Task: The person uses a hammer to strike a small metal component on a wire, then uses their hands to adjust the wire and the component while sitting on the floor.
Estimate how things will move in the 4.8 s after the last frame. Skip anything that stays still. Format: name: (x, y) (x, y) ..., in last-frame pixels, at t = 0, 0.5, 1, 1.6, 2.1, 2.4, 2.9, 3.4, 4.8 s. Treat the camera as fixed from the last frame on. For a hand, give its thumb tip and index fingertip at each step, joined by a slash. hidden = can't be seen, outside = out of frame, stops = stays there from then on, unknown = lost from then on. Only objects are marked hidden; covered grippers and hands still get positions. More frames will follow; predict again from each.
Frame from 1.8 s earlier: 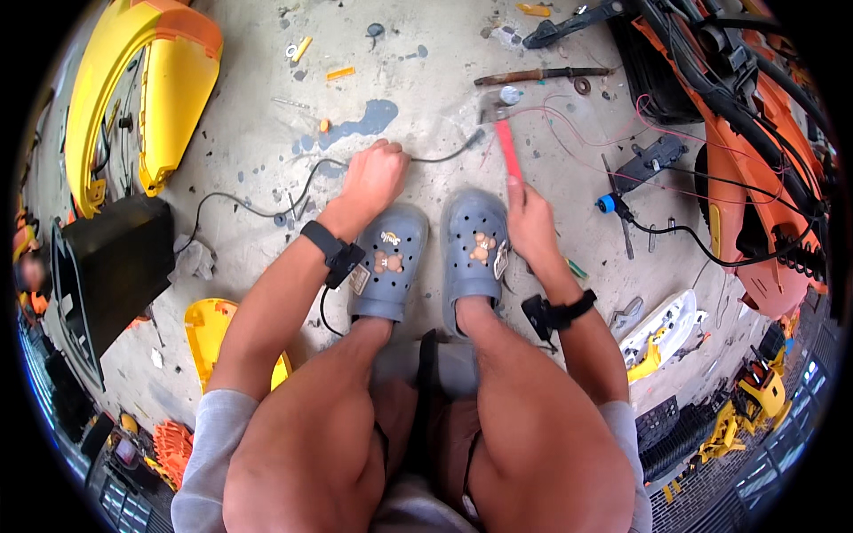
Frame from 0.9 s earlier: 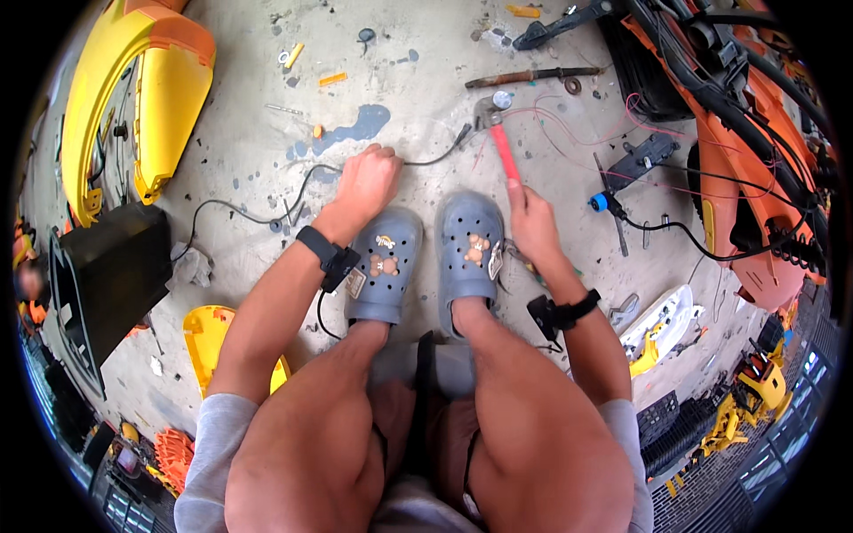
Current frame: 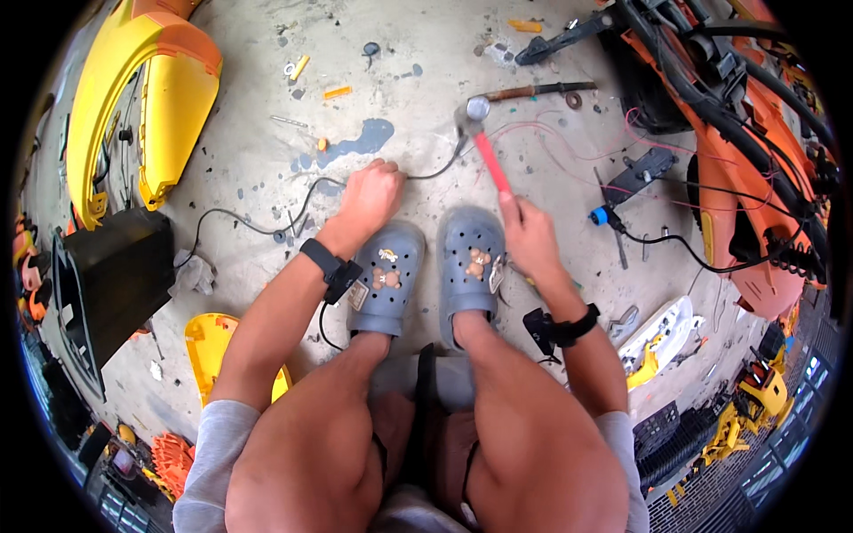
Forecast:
red-handled claw hammer: (492, 163) (503, 149) (549, 127) (490, 167) (494, 152) (507, 157) (488, 179) (488, 168) (525, 137)
right hand: (502, 189)/(506, 205) (513, 186)/(510, 209) (537, 173)/(526, 194) (498, 191)/(500, 206) (505, 182)/(505, 210) (507, 191)/(508, 209) (499, 199)/(503, 217) (500, 194)/(505, 212) (526, 174)/(515, 200)

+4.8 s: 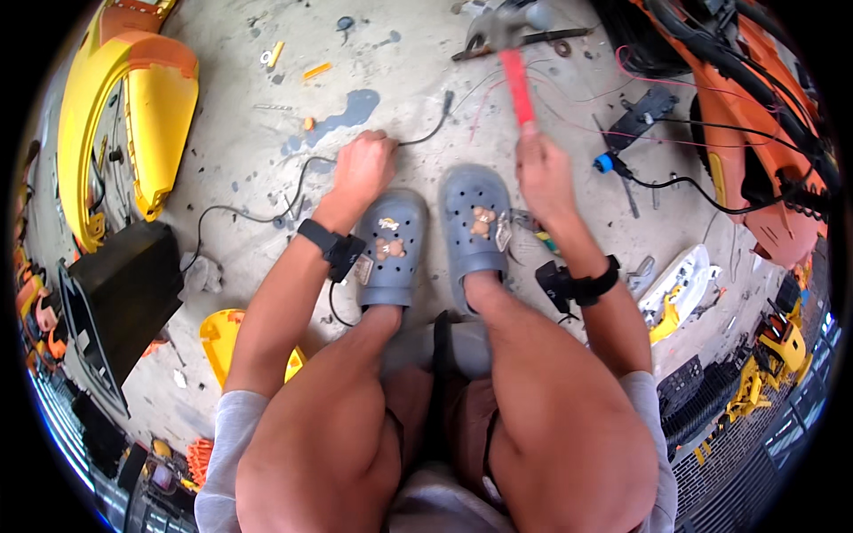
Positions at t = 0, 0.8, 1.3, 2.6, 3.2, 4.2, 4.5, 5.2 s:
red-handled claw hammer: (517, 88) (535, 97) (522, 110) (502, 66) (542, 9) (462, 56) (467, 112) (487, 61)
right hand: (523, 125)/(515, 154) (544, 142)/(532, 163) (532, 152)/(518, 173) (516, 104)/(513, 136) (536, 75)/(516, 100) (481, 112)/(483, 111) (478, 144)/(485, 147) (507, 118)/(501, 126)

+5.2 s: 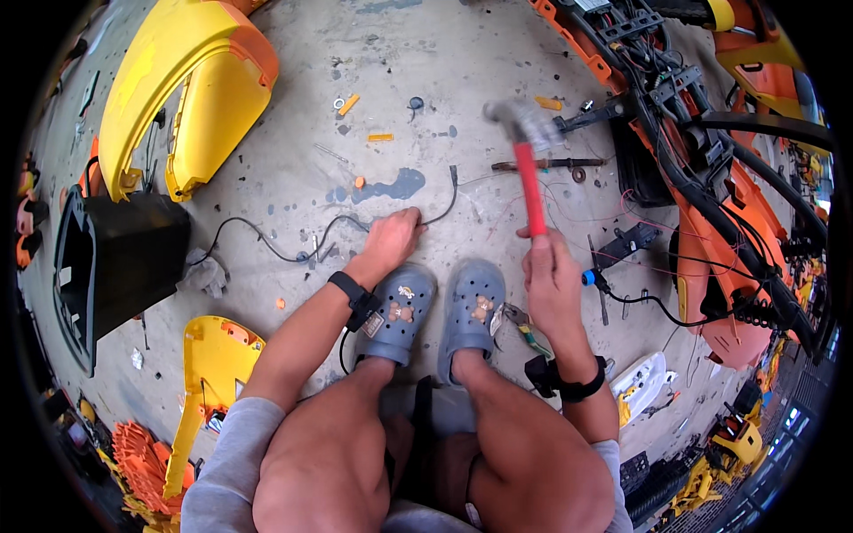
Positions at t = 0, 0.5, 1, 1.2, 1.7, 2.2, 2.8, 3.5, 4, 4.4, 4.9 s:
red-handled claw hammer: (530, 188) (537, 170) (536, 183) (518, 207) (496, 210) (493, 218) (513, 192) (581, 168) (577, 180) (593, 147) (552, 167)
right hand: (534, 237)/(524, 239) (534, 223)/(526, 228) (535, 236)/(522, 236) (509, 241)/(509, 240) (497, 242)/(504, 237) (503, 238)/(509, 240) (517, 230)/(519, 234) (539, 214)/(527, 215) (522, 225)/(517, 224) (555, 209)/(539, 211) (528, 224)/(523, 223)

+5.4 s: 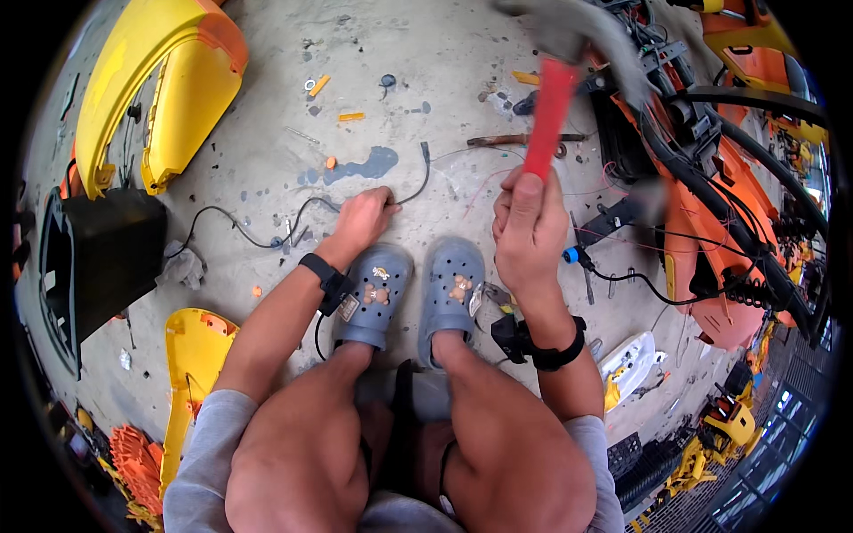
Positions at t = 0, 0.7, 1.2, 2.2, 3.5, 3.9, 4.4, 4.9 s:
red-handled claw hammer: (549, 116) (462, 189) (452, 194) (468, 182) (570, 128) (559, 107) (561, 116) (483, 129)
right hand: (510, 179)/(501, 187) (469, 220)/(480, 224) (460, 222)/(471, 226) (469, 215)/(479, 219) (518, 187)/(510, 190) (515, 180)/(507, 188) (529, 180)/(518, 194) (477, 193)/(481, 201)

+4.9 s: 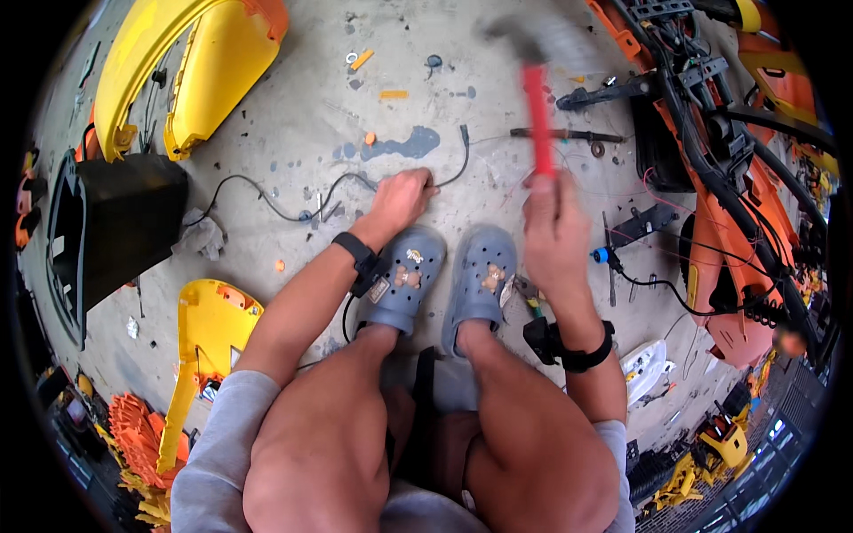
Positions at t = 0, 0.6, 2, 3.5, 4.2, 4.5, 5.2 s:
red-handled claw hammer: (538, 119) (658, 139) (614, 127) (552, 144) (571, 123) (512, 167) (608, 115)
right hand: (529, 183)/(528, 191) (590, 177)/(567, 182) (577, 190)/(562, 186) (553, 203)/(545, 208) (545, 201)/(543, 186) (520, 211)/(517, 214) (564, 186)/(556, 186)

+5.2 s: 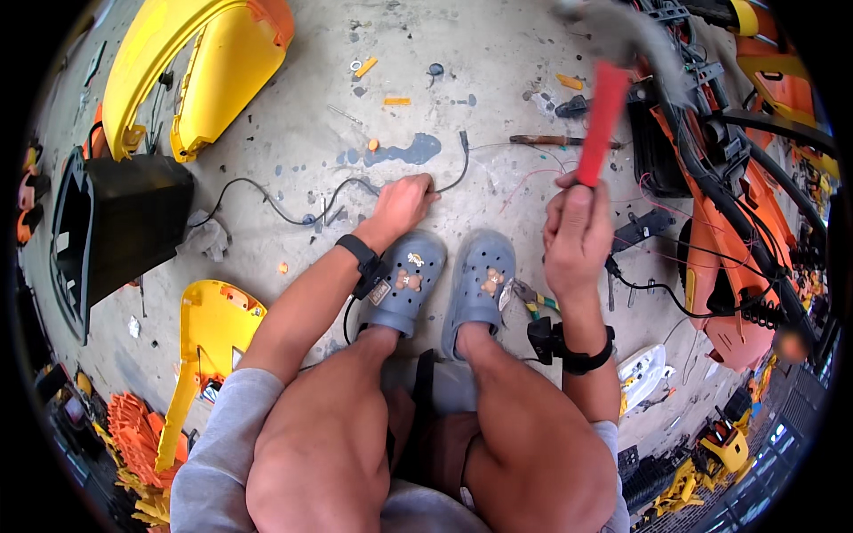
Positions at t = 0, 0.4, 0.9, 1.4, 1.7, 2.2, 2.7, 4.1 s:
red-handled claw hammer: (601, 123) (544, 160) (520, 174) (499, 185) (661, 150) (564, 126) (614, 136) (511, 166)
right hand: (559, 192)/(551, 193) (542, 205)/(537, 210) (519, 215)/(523, 210) (506, 217)/(510, 217) (585, 210)/(572, 181) (539, 198)/(534, 195) (578, 205)/(559, 198) (518, 213)/(519, 218)

